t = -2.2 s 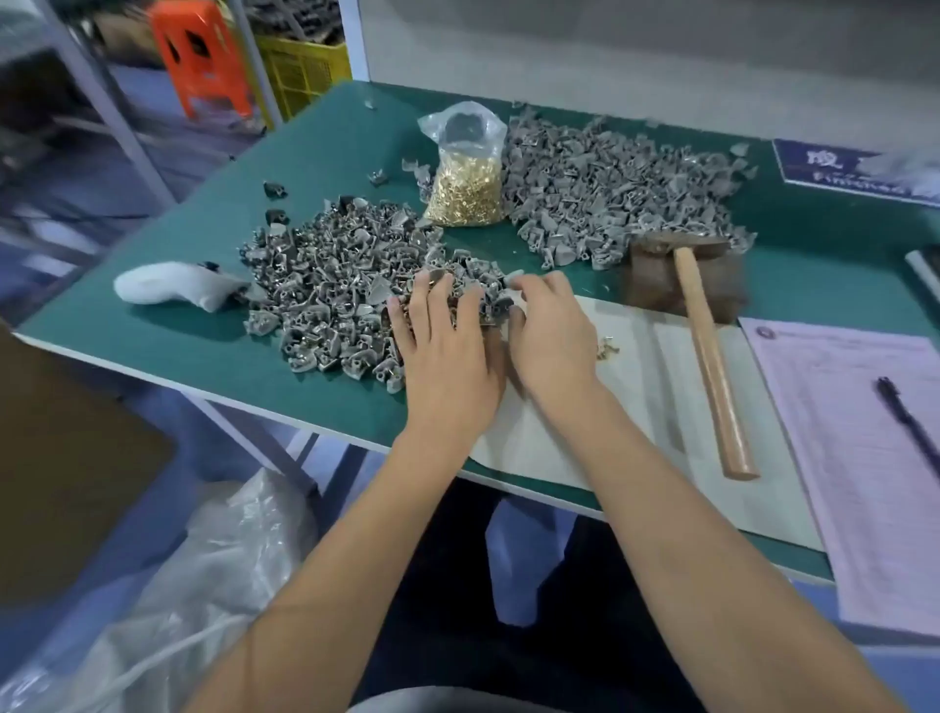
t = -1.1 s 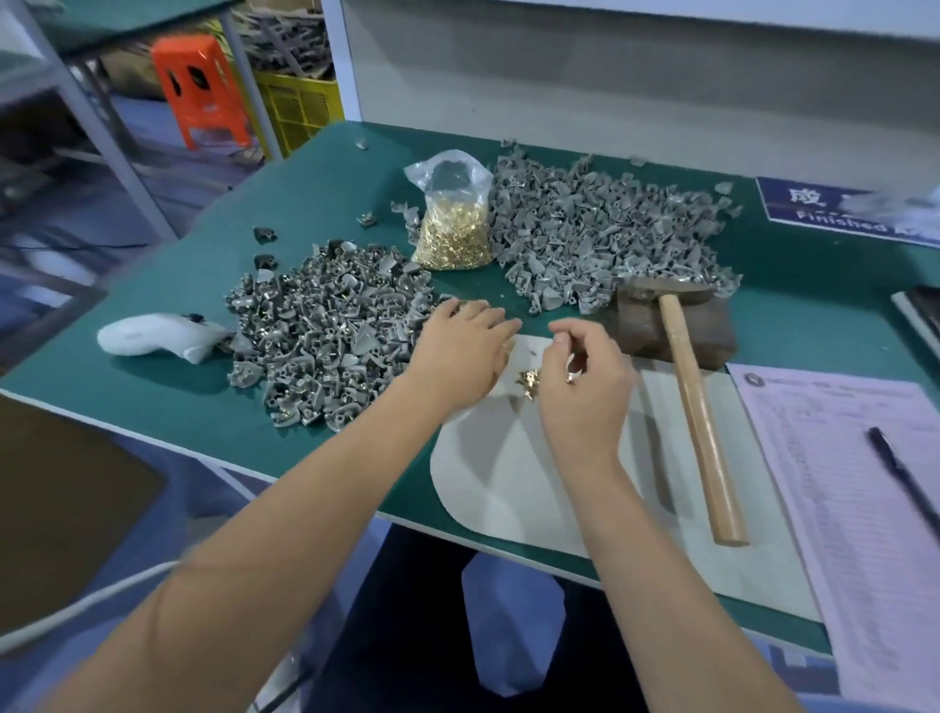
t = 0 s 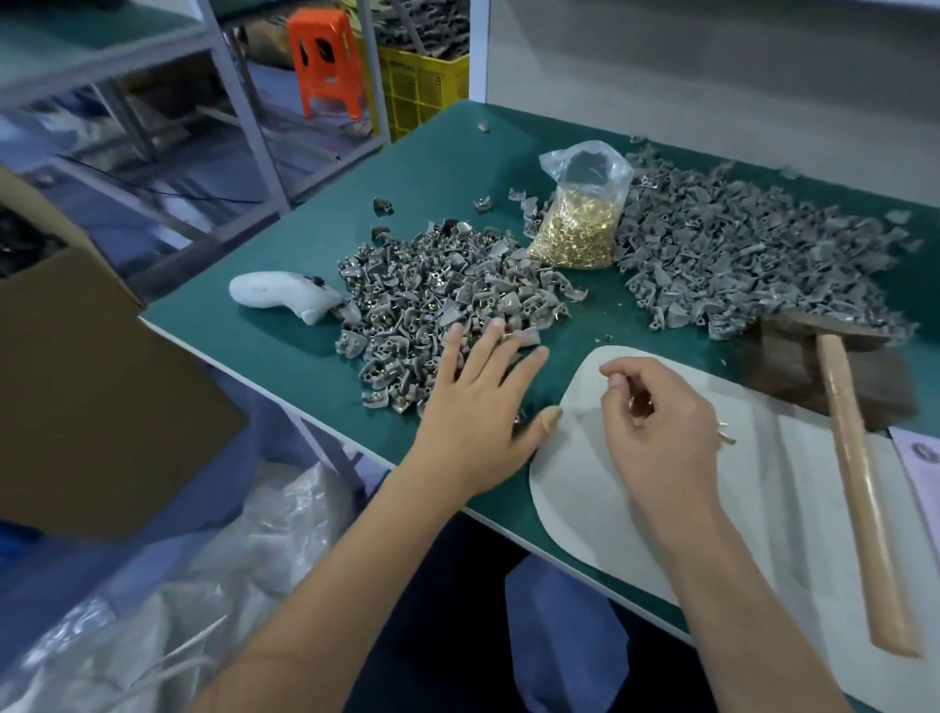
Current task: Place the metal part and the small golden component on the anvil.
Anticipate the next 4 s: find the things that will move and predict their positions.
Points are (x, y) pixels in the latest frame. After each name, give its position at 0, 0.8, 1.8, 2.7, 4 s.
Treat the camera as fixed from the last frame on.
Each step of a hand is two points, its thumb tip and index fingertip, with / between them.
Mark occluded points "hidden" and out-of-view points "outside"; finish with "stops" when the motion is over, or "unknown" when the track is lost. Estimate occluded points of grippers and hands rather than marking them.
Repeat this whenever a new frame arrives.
small gray metal part: hidden hidden (654, 317) (727, 305) (767, 313)
left hand: (553, 402)/(543, 345) (576, 369)/(571, 333) (678, 326)/(643, 285) (720, 300)/(735, 285) (767, 320)/(761, 306)
right hand: (623, 382)/(605, 372) (613, 383)/(595, 376) (854, 345)/(827, 335) (772, 382)/(765, 370) (809, 362)/(814, 354)

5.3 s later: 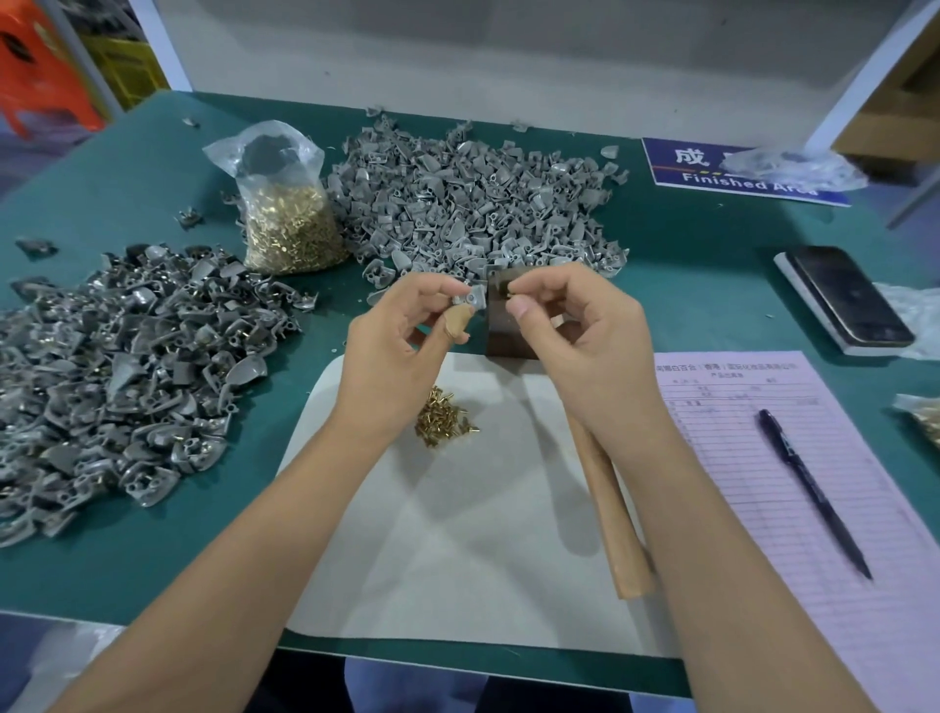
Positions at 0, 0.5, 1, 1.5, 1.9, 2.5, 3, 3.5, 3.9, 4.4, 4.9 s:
small gray metal part: (472, 297) (479, 300) (483, 313) stops
left hand: (465, 304)/(465, 291) (472, 307)/(465, 293) (486, 320)/(482, 301) (484, 317)/(485, 301) (481, 315)/(480, 298) (486, 317)/(483, 308) (477, 314)/(475, 307) (483, 316)/(480, 304) (481, 319)/(483, 303) (487, 316)/(489, 306) (482, 314)/(480, 303)
right hand: (519, 307)/(513, 294) (528, 308)/(510, 289) (498, 316)/(496, 299) (501, 318)/(501, 296) (508, 314)/(498, 300) (500, 317)/(501, 301) (508, 316)/(496, 303) (503, 312)/(498, 303) (505, 317)/(496, 316) (510, 320)/(501, 322) (501, 308)/(496, 311)

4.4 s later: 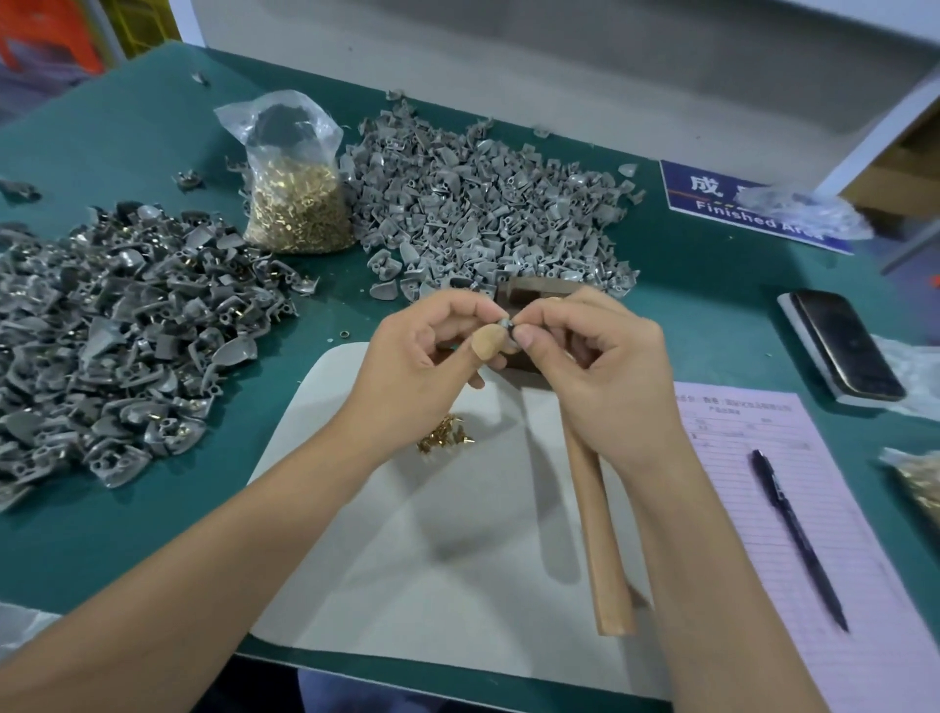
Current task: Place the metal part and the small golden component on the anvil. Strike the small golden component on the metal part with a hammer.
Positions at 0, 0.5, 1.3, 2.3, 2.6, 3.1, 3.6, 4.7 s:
wooden-handled hammer: (580, 434) (580, 434) (580, 434) (580, 434) (580, 434) (736, 332) (737, 342) (694, 378)
small gray metal part: (504, 326) (500, 319) (504, 331) (502, 314) (508, 311) (536, 285) (534, 318) (533, 321)
small golden rivet: (510, 326) (504, 318) (510, 330) (511, 313) (508, 304) (537, 278) (534, 313) (535, 318)
left hand: (500, 326)/(503, 316) (494, 323)/(493, 312) (499, 336)/(501, 325) (494, 318)/(498, 305) (487, 306)/(489, 301) (523, 277)/(524, 275) (522, 313)/(524, 312) (522, 308)/(524, 306)
right hand: (522, 333)/(513, 334) (514, 320)/(509, 321) (521, 333)/(512, 346) (528, 318)/(521, 312) (566, 331)/(591, 379) (674, 284)/(662, 275) (656, 280)/(652, 266) (604, 311)/(592, 281)

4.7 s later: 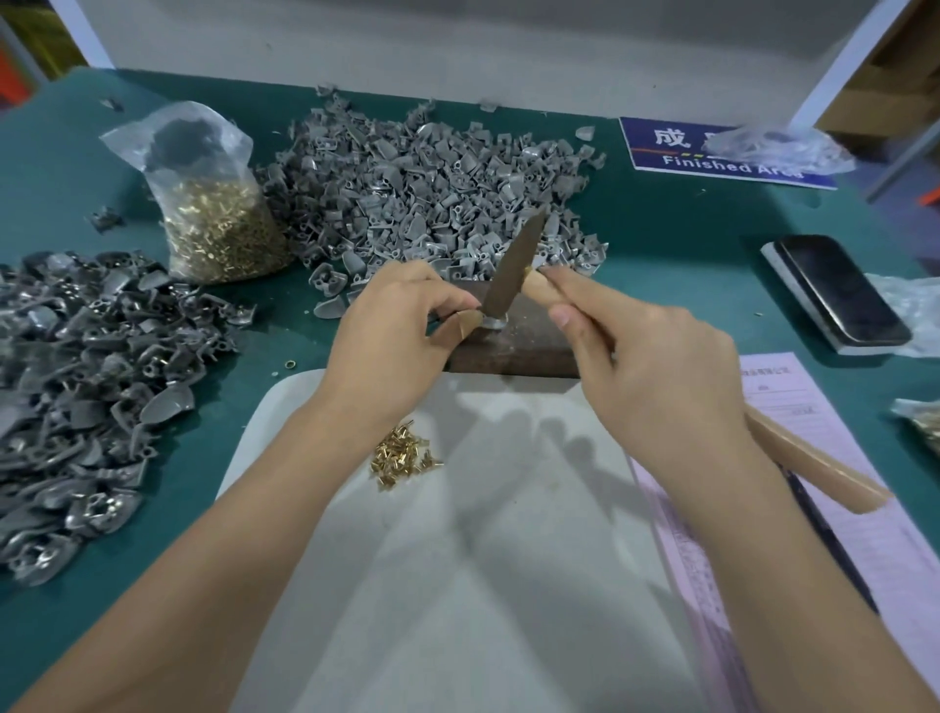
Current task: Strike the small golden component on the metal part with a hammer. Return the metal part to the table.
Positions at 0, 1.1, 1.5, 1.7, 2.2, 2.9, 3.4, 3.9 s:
wooden-handled hammer: (668, 370) (697, 383) (680, 379) (676, 393) (655, 404) stops
small gray metal part: (492, 320) (495, 317) (491, 321) (491, 318) (486, 311) (132, 409) (119, 401) hidden
left hand: (477, 308)/(481, 305) (480, 305)/(483, 303) (477, 308)/(481, 309) (479, 314)/(479, 320) (469, 307)/(470, 317) (106, 431)/(111, 426) (77, 432)/(70, 411) (335, 454)/(338, 418)
right hand: (563, 301)/(546, 268) (589, 297)/(578, 261) (587, 305)/(618, 296) (589, 306)/(611, 311) (566, 310)/(579, 315) (138, 417)/(129, 396) (149, 397)/(135, 371) (429, 387)/(424, 397)

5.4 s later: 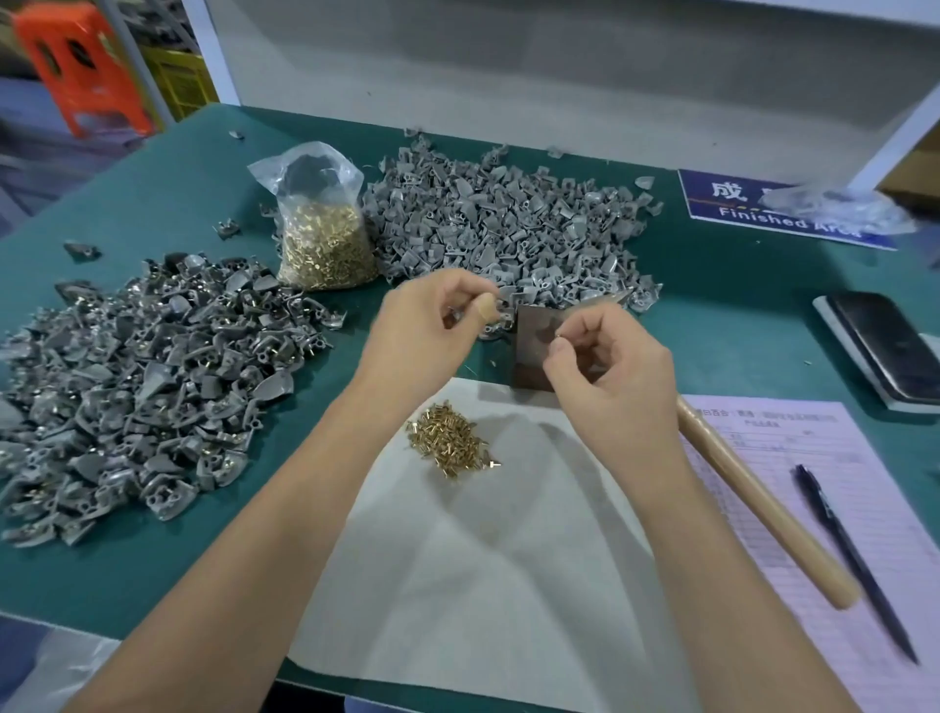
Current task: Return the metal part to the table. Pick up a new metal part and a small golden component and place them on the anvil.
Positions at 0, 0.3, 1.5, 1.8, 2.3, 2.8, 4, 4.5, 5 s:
small gray metal part: hidden (450, 317) (461, 338) (460, 350) (489, 341) (492, 348) (480, 329) (551, 327) (555, 349)
small golden rivet: hidden hidden hidden hidden hidden hidden (581, 318) (601, 311) (562, 340)
left hand: (488, 297)/(494, 296) (459, 324)/(447, 299) (463, 342)/(471, 331) (491, 361)/(465, 342) (482, 353)/(488, 329) (485, 360)/(499, 323) (482, 336)/(485, 326) (570, 337)/(555, 331) (542, 347)/(543, 334)
right hand: (559, 345)/(560, 345) (569, 335)/(565, 339) (560, 334)/(556, 333) (549, 340)/(544, 340) (536, 347)/(528, 347) (536, 348)/(529, 346) (591, 318)/(582, 313) (616, 311)/(608, 303) (569, 333)/(567, 332)

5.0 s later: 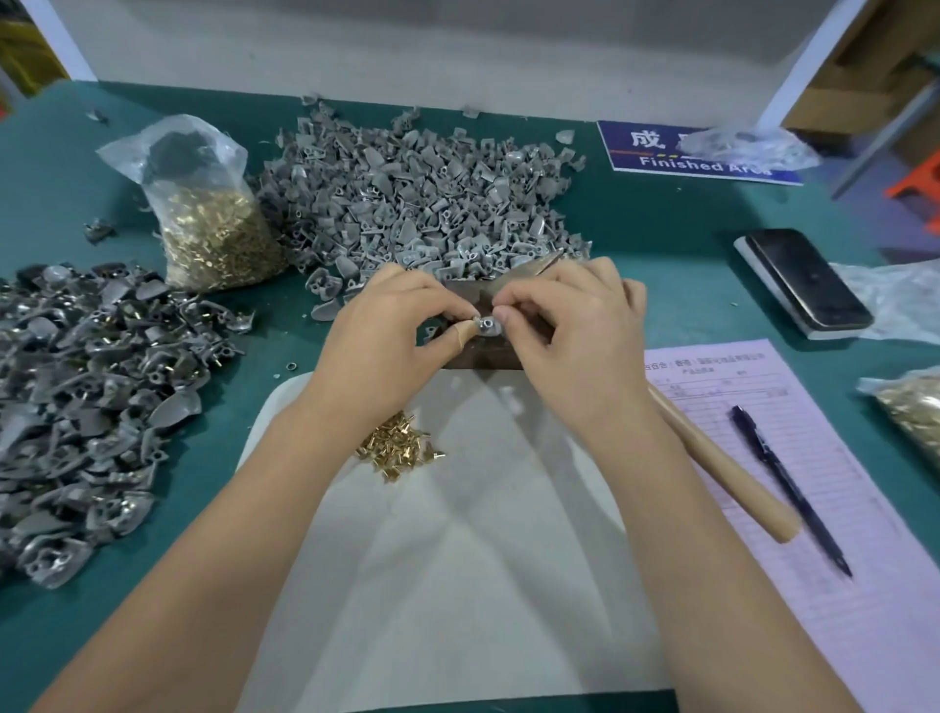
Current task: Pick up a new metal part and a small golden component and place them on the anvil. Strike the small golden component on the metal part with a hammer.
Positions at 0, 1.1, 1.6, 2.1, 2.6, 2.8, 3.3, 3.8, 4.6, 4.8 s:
wooden-handled hammer: (651, 394) (651, 394) (651, 394) (651, 394) (651, 394) (651, 394) (669, 359) (651, 366) (648, 373) (636, 376)
left hand: (474, 325)/(474, 310) (472, 320)/(468, 317) (472, 319)/(467, 319) (468, 322)/(470, 318) (470, 322)/(469, 319) (470, 319)/(467, 320) (461, 311)/(460, 315) stops
right hand: (499, 306)/(497, 306) (486, 313)/(484, 319) (487, 312)/(482, 319) (494, 310)/(486, 326) (494, 310)/(483, 326) (514, 293)/(508, 283) (581, 294)/(587, 276) (559, 297)/(547, 250) (551, 308)/(536, 263) (541, 309)/(524, 266)

